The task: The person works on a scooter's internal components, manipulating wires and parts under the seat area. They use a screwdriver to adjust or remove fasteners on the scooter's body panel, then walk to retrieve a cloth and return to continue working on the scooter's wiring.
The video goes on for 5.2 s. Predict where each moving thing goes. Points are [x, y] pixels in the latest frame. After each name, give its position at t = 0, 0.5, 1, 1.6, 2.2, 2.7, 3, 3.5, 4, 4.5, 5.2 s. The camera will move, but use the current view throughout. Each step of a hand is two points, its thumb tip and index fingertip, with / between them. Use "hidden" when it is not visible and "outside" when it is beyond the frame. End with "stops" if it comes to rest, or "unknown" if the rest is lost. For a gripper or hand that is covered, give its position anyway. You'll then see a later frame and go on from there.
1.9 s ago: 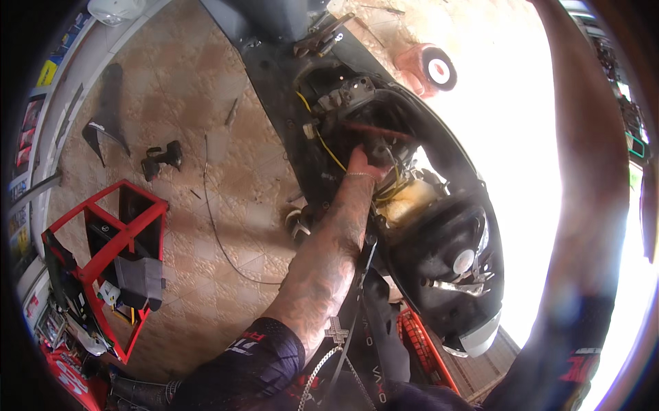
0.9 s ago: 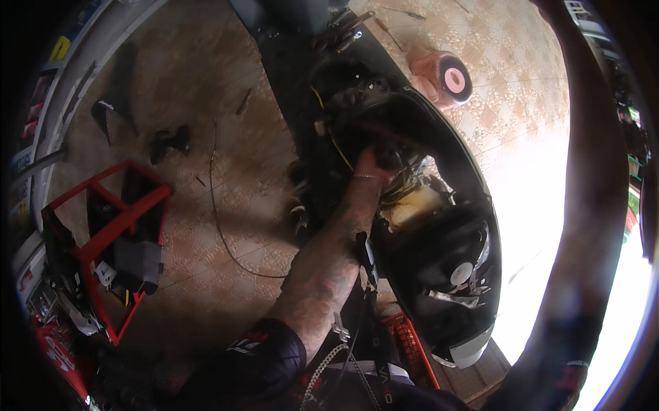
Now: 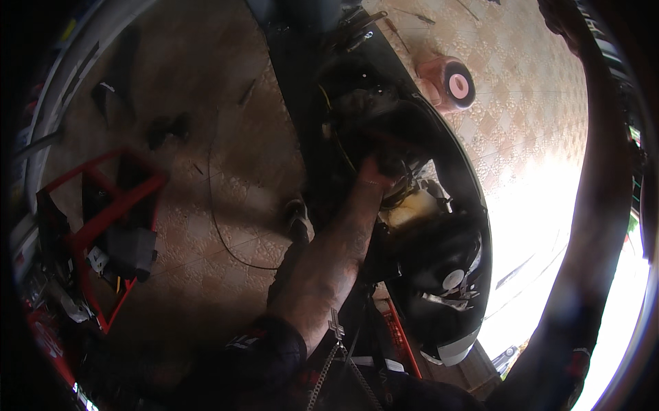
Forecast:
black scooter with body panels removed: [362, 115] [360, 114] [360, 111] [358, 111] [365, 116] [362, 115] [359, 110] [363, 112] [362, 116] [363, 113] [360, 101]
left hand: [379, 143]/[390, 141] [382, 143]/[391, 143] [382, 138]/[393, 138] [382, 137]/[392, 136] [380, 143]/[389, 144] [385, 140]/[394, 141] [381, 138]/[390, 139] [377, 145]/[385, 144] [382, 142]/[390, 143] [378, 143]/[388, 147] [263, 155]/[267, 160]

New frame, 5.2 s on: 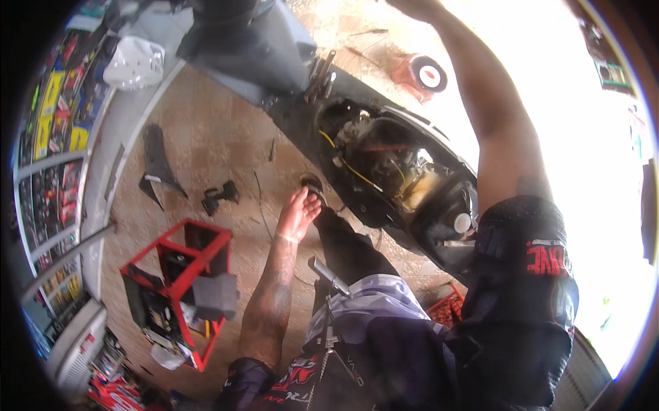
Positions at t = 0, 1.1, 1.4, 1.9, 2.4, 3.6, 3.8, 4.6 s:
left hand: [304, 190]/[308, 192] [268, 181]/[256, 178] [263, 185]/[250, 183] [253, 193]/[241, 190] [257, 194]/[245, 189] [264, 196]/[248, 191] [260, 197]/[245, 192] [259, 200]/[245, 195]
right hand: [392, 6]/[400, 3] [399, 167]/[399, 172] [396, 168]/[398, 173] [394, 172]/[398, 175] [396, 169]/[399, 174] [403, 164]/[404, 169] [402, 164]/[406, 169] [399, 171]/[399, 174]

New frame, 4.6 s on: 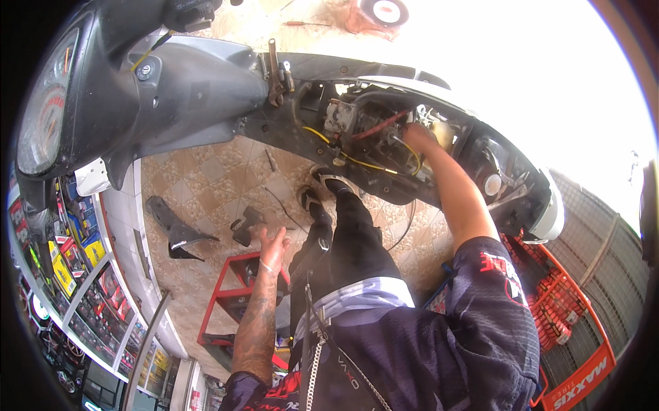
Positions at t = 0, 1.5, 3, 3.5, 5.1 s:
black scooter with body panels removed: [338, 117] [338, 117] [338, 117] [338, 117] [332, 101]
left hand: [283, 231]/[267, 228] [260, 261]/[240, 247] [341, 298]/[322, 293] [367, 286]/[347, 285] [381, 296]/[362, 304]
right hand: [404, 133]/[406, 135] [173, 276]/[150, 210] [427, 228]/[428, 229] [393, 188]/[392, 189] outside

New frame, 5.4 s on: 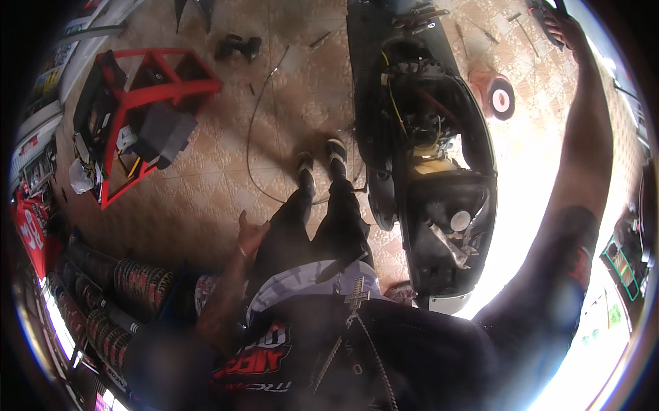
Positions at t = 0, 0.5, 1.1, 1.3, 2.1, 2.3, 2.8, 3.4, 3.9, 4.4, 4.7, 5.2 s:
black scooter with body panels removed: [407, 72] [411, 74] [421, 78] [418, 77] [414, 74] [416, 73] [413, 74] [412, 76] [414, 77] [413, 74] stops
left hand: [268, 225]/[243, 212] [286, 217]/[261, 202] [282, 210]/[260, 196] [283, 205]/[262, 191] [302, 207]/[275, 192] [294, 208]/[270, 191] [286, 197]/[261, 180] [302, 192]/[278, 173] [299, 190]/[277, 174] [299, 183]/[275, 165] [310, 181]/[287, 166] [291, 195]/[269, 180]
right hand: [550, 8]/[545, 13] [548, 7]/[554, 14] [560, 16]/[565, 30] [559, 15]/[563, 28] [557, 11]/[561, 20] [553, 10]/[557, 20] [548, 6]/[555, 8] [554, 17]/[562, 29] [546, 9]/[551, 4] [550, 13]/[553, 23] [559, 16]/[565, 29] [546, 7]/[550, 17]

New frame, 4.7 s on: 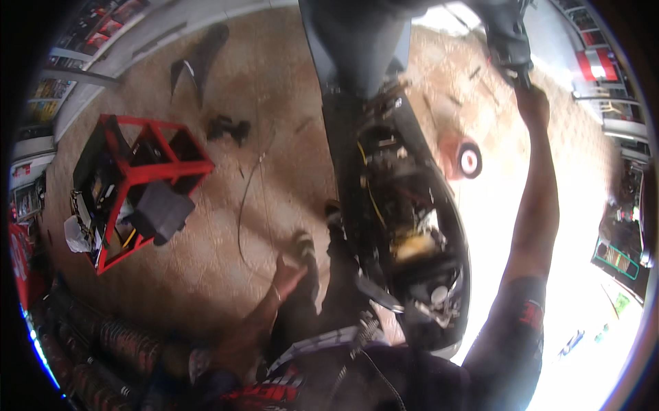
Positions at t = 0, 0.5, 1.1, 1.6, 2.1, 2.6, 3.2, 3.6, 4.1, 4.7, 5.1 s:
left hand: [304, 267]/[281, 253] [287, 279]/[265, 265] [294, 277]/[273, 258] [279, 282]/[257, 261] [273, 283]/[250, 258] [262, 298]/[237, 278] [235, 281]/[219, 268] [201, 197]/[191, 184] [231, 70]/[229, 55] [244, 33]/[260, 24] [243, 25]/[266, 17]
right hand: [516, 81]/[522, 90] [504, 75]/[508, 82] [499, 88]/[526, 84] [480, 315]/[479, 322] [468, 330]/[461, 333] [476, 323]/[485, 326] [347, 274]/[347, 263] [356, 152]/[359, 147] [377, 191]/[383, 196] [195, 197]/[193, 206] [247, 125]/[250, 135]

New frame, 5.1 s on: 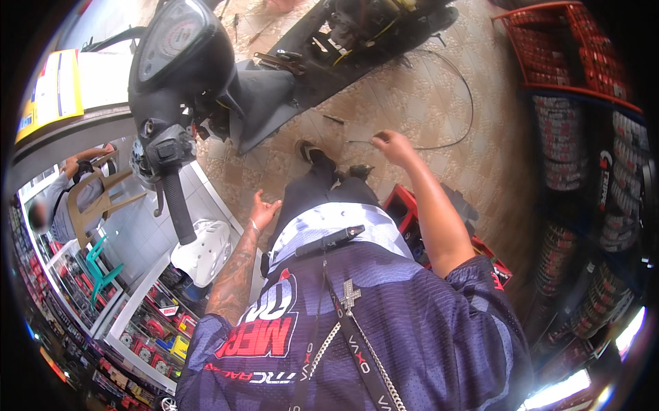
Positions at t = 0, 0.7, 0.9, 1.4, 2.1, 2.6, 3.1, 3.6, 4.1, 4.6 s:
left hand: [280, 203]/[261, 192] [268, 193]/[257, 172] [267, 189]/[259, 165] [258, 193]/[248, 170] [264, 214]/[248, 191] [265, 190]/[250, 167] [290, 149]/[281, 125] [307, 127]/[301, 104] [312, 120]/[305, 98] [312, 118]/[304, 97]
right hand: [376, 141]/[380, 139] [376, 242]/[380, 244] [367, 256]/[369, 260] [361, 246]/[364, 250] [354, 169]/[356, 171] [320, 118]/[327, 114] [314, 110]/[314, 93] [317, 97]/[319, 87] [332, 84]/[343, 76] [345, 75]/[353, 72]

